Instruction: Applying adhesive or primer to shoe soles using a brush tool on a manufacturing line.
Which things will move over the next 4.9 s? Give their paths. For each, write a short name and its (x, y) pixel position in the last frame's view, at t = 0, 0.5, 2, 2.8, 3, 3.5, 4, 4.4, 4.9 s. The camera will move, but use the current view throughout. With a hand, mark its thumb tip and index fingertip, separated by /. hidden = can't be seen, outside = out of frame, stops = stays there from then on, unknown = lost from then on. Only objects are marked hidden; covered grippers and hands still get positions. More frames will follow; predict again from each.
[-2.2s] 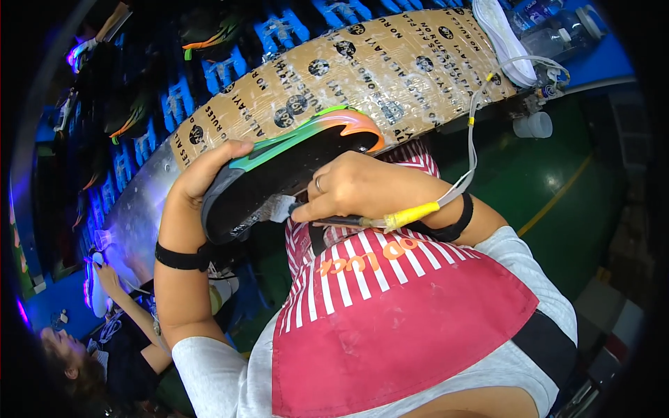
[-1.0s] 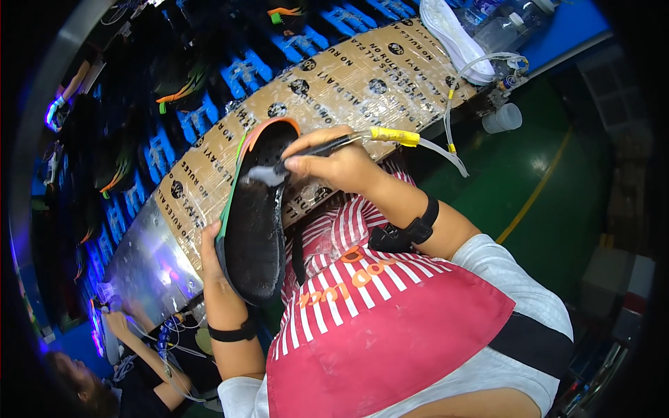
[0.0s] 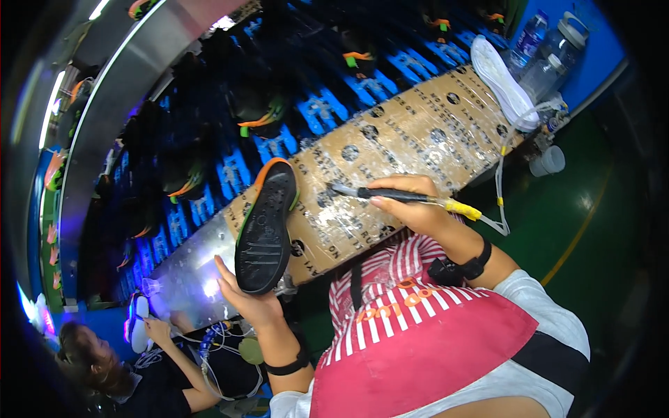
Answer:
glue brush with yellow-taped handle and hose: (402, 195) (404, 188) (382, 186) (418, 187) (422, 178) (450, 178) (442, 190) (410, 229) (389, 264)
black shoe sole with orange and green trim: (266, 227) (248, 220) (48, 212) (46, 176) (46, 161) stops
black shoe sole with orange and green trim: hidden hidden (61, 154) (36, 191) (64, 256) (302, 225) (305, 221) (315, 233) (302, 230)
left hand: (218, 279)/(221, 256) (245, 257)/(197, 256) (46, 223)/(37, 235) (28, 220)/(27, 218) (83, 317)/(65, 291) (299, 297)/(286, 268) (301, 236)/(332, 217) (303, 247)/(345, 226) (305, 256)/(338, 230)
right hand: (375, 203)/(372, 188) (382, 196)/(378, 182) (364, 193)/(362, 180) (393, 192)/(390, 177) (399, 179)/(396, 166) (425, 176)/(420, 164) (419, 193)/(412, 178) (374, 232)/(366, 212) (351, 274)/(342, 257)

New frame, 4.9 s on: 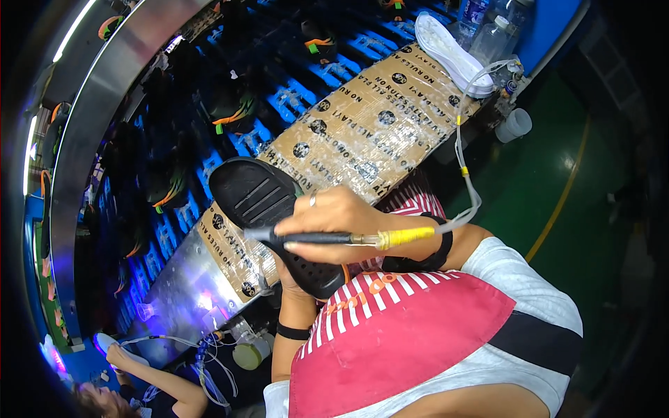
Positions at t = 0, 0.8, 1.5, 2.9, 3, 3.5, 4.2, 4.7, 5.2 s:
glue brush with yellow-taped handle and hose: (329, 238) (330, 254) (334, 259) (351, 275) (353, 269) (352, 267) (349, 200) (339, 202) (300, 215)
black shoe sole with orange and green trim: (274, 222) (244, 223) (200, 229) (317, 216) (315, 217) (312, 220) (251, 252) (275, 242) hidden
left hand: (271, 243)/(300, 217) (248, 243)/(273, 214) (203, 258)/(227, 211) (278, 225)/(294, 230) (279, 225)/(294, 231) (274, 225)/(292, 227) (227, 266)/(245, 236) (253, 265)/(285, 234) unknown
right hand: (297, 249)/(284, 235) (299, 258)/(288, 247) (310, 284)/(291, 273) (329, 284)/(313, 285) (333, 286)/(316, 287) (337, 288)/(321, 287) (326, 224)/(313, 205) (303, 219)/(293, 207) (273, 205)/(271, 192)

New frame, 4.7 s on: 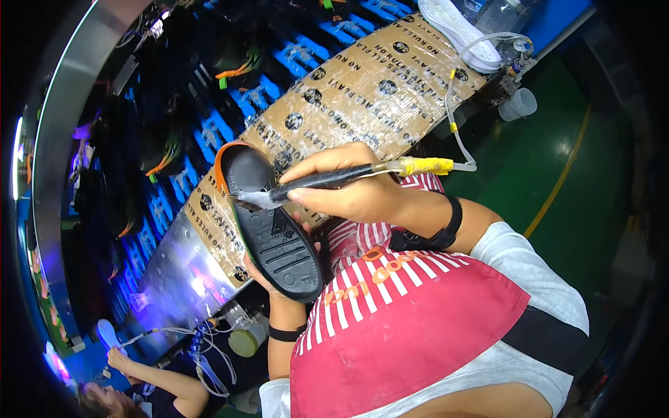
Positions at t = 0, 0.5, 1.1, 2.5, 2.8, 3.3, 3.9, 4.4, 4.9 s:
glue brush with yellow-taped handle and hose: (340, 177) (296, 192) (302, 210) (326, 244) (336, 255) (340, 256) (349, 260) (349, 259) (343, 162)
black shoe sole with orange and green trim: (268, 222) hidden hidden (179, 218) (190, 197) (283, 188) (293, 223) (276, 228) (291, 211)
right hand: (299, 197)/(287, 183) (265, 182)/(262, 167) (267, 215)/(258, 200) (304, 278)/(282, 268) (316, 279)/(295, 274) (316, 270)/(299, 267) (332, 270)/(311, 272) (327, 266)/(308, 267) (311, 190)/(306, 179)

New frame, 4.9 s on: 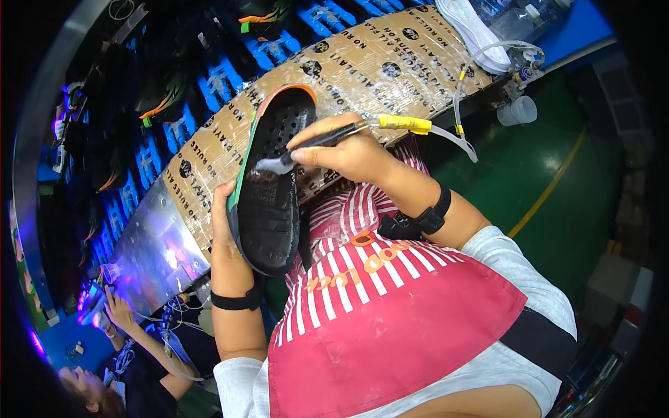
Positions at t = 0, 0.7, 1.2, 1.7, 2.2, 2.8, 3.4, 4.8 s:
glue brush with yellow-taped handle and hose: (334, 136) (338, 142) (339, 134) (321, 126) (311, 136) (283, 146) (287, 128) (401, 85)
black shoe sole with orange and green trim: (272, 183) (230, 171) (194, 162) hidden hidden hidden hidden hidden
left hand: (232, 180)/(266, 168) (170, 218)/(190, 185) (189, 205)/(145, 208) unknown
right hand: (297, 161)/(292, 149) (308, 155)/(300, 135) (315, 146)/(307, 127) (300, 141)/(292, 126) (289, 151)/(282, 135) (265, 161)/(259, 146) (265, 143)/(261, 126) (368, 82)/(361, 77)

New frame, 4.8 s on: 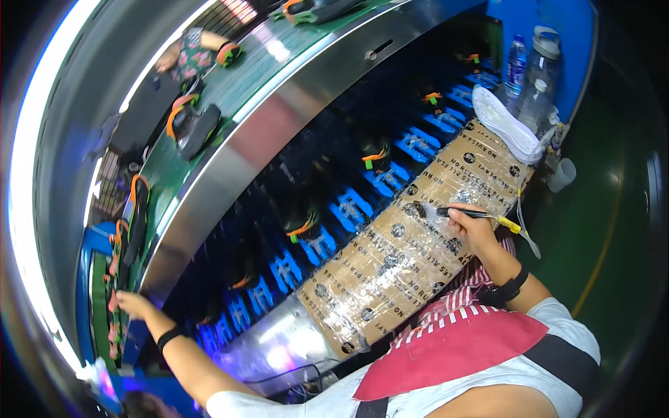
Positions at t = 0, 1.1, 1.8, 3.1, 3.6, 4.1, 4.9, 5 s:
glue brush with yellow-taped handle and hose: (467, 213) (466, 216) (468, 214) (461, 202) (461, 201) (463, 203) (466, 206) (466, 208)
left hand: (115, 294)/(118, 299) (272, 274)/(291, 279) (367, 242)/(352, 235) (356, 235)/(353, 233) (359, 236)/(355, 233) stops
right hand: (448, 217)/(443, 212) (457, 219)/(450, 214) (460, 215)/(452, 210) (465, 202)/(456, 192) (464, 202)/(455, 193) unknown

